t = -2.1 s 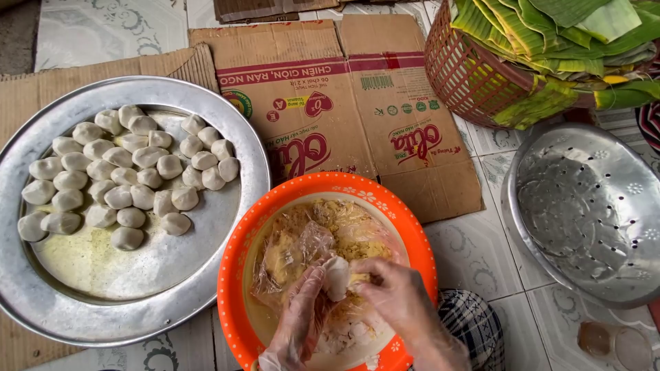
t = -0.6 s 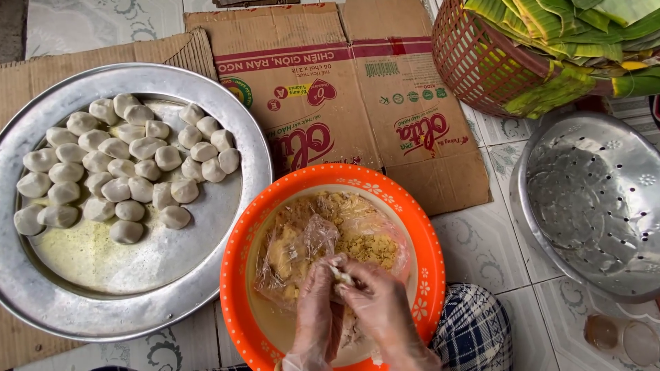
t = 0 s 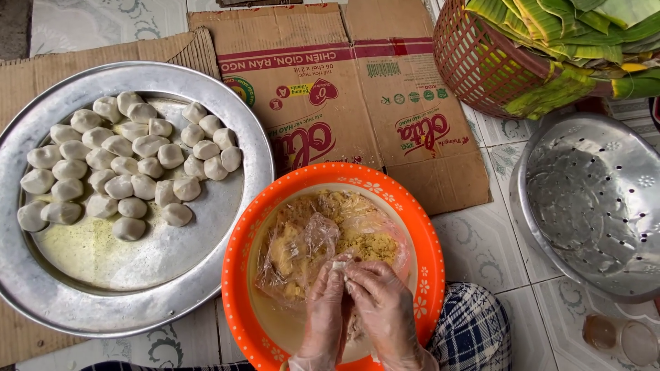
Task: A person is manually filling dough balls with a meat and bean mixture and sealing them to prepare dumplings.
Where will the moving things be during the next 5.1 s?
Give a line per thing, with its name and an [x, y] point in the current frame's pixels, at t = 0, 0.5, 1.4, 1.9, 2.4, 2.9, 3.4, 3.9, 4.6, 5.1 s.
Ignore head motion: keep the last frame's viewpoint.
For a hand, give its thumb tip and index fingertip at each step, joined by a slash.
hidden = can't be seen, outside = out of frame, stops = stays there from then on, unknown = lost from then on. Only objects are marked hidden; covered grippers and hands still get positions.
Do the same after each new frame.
white dough ball: [339, 268] [339, 282] [324, 308] [369, 309] hidden hidden hidden [377, 350] [357, 322] [190, 275]
left hand: [341, 276]/[350, 262] [331, 277]/[339, 264] [313, 263]/[325, 256] [301, 289]/[319, 255] [364, 292]/[335, 253] [372, 290]/[356, 251] [331, 256]/[330, 234] [337, 280]/[325, 241] [334, 295]/[360, 282] [175, 248]/[189, 237]
right hand: [349, 287]/[346, 271] [346, 301]/[342, 286] [363, 333]/[356, 318] [365, 276]/[348, 281] [367, 305]/[342, 273] [374, 300]/[343, 269] [371, 278]/[346, 248] [346, 283]/[328, 288] [353, 322]/[349, 286] [377, 310]/[368, 295]

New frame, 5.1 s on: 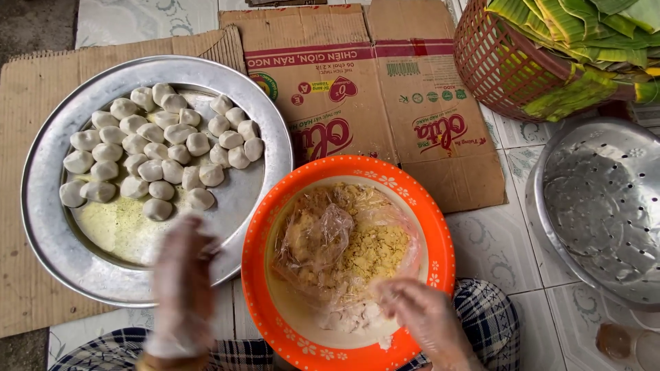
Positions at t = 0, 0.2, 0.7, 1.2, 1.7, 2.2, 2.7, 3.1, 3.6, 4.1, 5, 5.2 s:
white dough ball: [207, 244] [150, 224] stops
white dough ball: hidden hidden hidden hidden hidden [350, 293] [346, 283] [342, 286] [345, 291] [348, 293] [334, 282] [331, 280]
left hand: [197, 228]/[209, 220] [164, 230]/[155, 212] [313, 301]/[321, 286] [320, 296]/[331, 287] [354, 306]/[353, 313] [351, 311]/[350, 278] [346, 294]/[345, 282] [338, 285]/[340, 271] [350, 296]/[346, 281] [354, 305]/[355, 288] [343, 295]/[338, 269] [337, 292]/[335, 271]
right hand: [387, 303]/[378, 289] [365, 331]/[365, 315] [342, 332]/[330, 316] [362, 344]/[362, 339] [364, 322]/[356, 313] [360, 309]/[357, 287] [356, 306]/[355, 276] [348, 316]/[355, 266] [353, 311]/[348, 286] [359, 296]/[357, 283] [369, 276]/[359, 244] [401, 251]/[403, 266]

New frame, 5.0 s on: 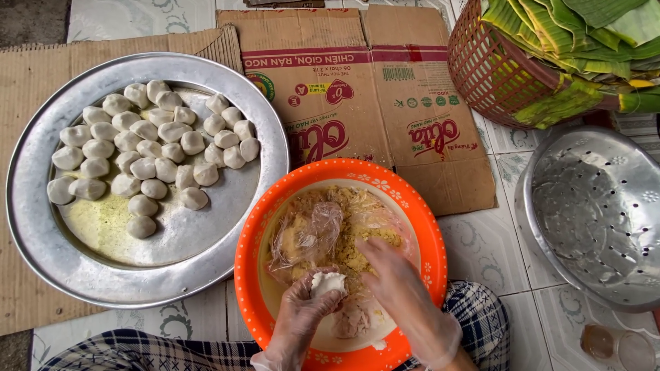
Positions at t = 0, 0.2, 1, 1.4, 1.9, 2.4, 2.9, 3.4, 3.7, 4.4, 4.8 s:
white dough ball: [328, 284] [325, 282] [334, 271] [342, 268] [342, 268] [338, 274] [336, 276] [341, 278] [340, 279] [337, 283] [314, 282]
left hand: [337, 297]/[332, 271] [331, 294]/[329, 273] [330, 269]/[336, 262] [332, 263]/[340, 259] [336, 266]/[344, 263] [313, 253]/[335, 224] [317, 259]/[335, 258] [334, 278]/[342, 251] [326, 278]/[334, 261] [330, 281]/[336, 261] [302, 265]/[310, 249]
right hand: [362, 278]/[354, 247] [395, 254]/[396, 269] [370, 275]/[364, 253] [361, 276]/[354, 256] [357, 279]/[359, 258] [351, 286]/[348, 259] [351, 288]/[351, 257] [345, 288]/[345, 275] [342, 298]/[340, 278] [340, 301]/[338, 281] [362, 337]/[354, 328]

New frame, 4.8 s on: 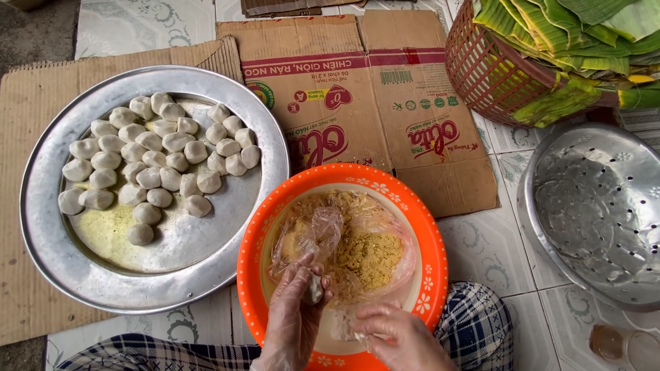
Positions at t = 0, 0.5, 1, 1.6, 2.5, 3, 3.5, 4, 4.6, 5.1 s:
white dough ball: [315, 288] [367, 290] [367, 296] [366, 303] [352, 304] [343, 300] [335, 305] [306, 295] [335, 297] [331, 295]
left hand: [302, 272]/[310, 255] [300, 292]/[322, 267] [375, 309]/[361, 272] [325, 280]/[327, 247] [335, 297]/[351, 280] [347, 305]/[343, 280] [325, 297]/[338, 282] [293, 275]/[309, 268] [325, 288]/[338, 275] [314, 279]/[335, 270]
right hand: [364, 342]/[356, 333] [372, 278]/[351, 289] [374, 285]/[356, 260] [386, 263]/[367, 290] [350, 317]/[348, 297] [354, 308]/[357, 294] [342, 316]/[337, 305] [387, 317]/[391, 325] [342, 315]/[343, 310] [340, 327]/[336, 292]

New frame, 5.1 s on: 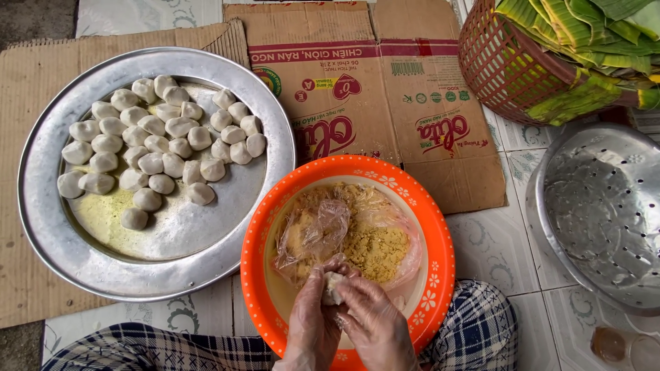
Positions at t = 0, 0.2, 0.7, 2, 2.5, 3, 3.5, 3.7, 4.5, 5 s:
white dough ball: [333, 288] [338, 287] [380, 302] hidden [377, 317] [354, 314] [335, 301] [342, 303] [331, 277] [335, 271]
left hand: [316, 271]/[337, 263] [329, 283]/[342, 271] [305, 277]/[305, 249] [362, 262]/[352, 263] [335, 278]/[330, 234] [335, 266]/[326, 221] [312, 269]/[347, 262] [333, 284]/[348, 282] [321, 277]/[335, 256] [322, 276]/[334, 252]
right hand: [341, 320]/[338, 285] [337, 308]/[335, 299] [391, 275]/[376, 289] [365, 307]/[337, 283] [390, 279]/[375, 301] [382, 309]/[342, 274] [397, 299]/[375, 250] [357, 323]/[354, 283] [355, 337]/[357, 336] [349, 350]/[349, 351]

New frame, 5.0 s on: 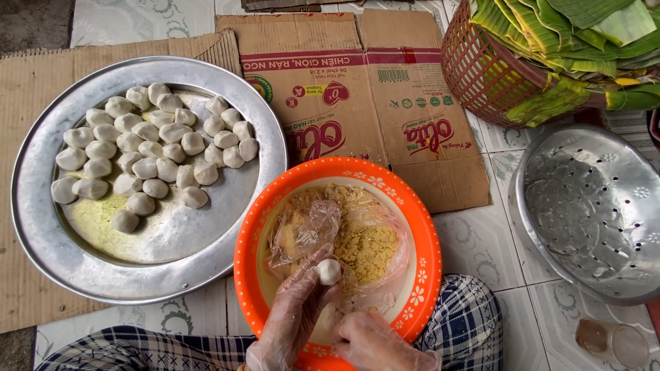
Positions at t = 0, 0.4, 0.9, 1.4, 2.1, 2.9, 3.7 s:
white dough ball: [328, 271] [328, 274] [333, 282] [366, 296] [279, 277] [152, 249] [146, 223]
left hand: [314, 274]/[326, 252] [312, 270]/[326, 254] [323, 273]/[335, 263] [305, 264]/[308, 240] [377, 271]/[345, 263] [143, 243]/[155, 228] [309, 295]/[318, 283]
right hand: [342, 349]/[342, 350] [335, 354]/[337, 349] [340, 302]/[348, 273] [375, 261]/[359, 288] [391, 270]/[378, 233] [343, 318]/[334, 297] [344, 321]/[349, 323]

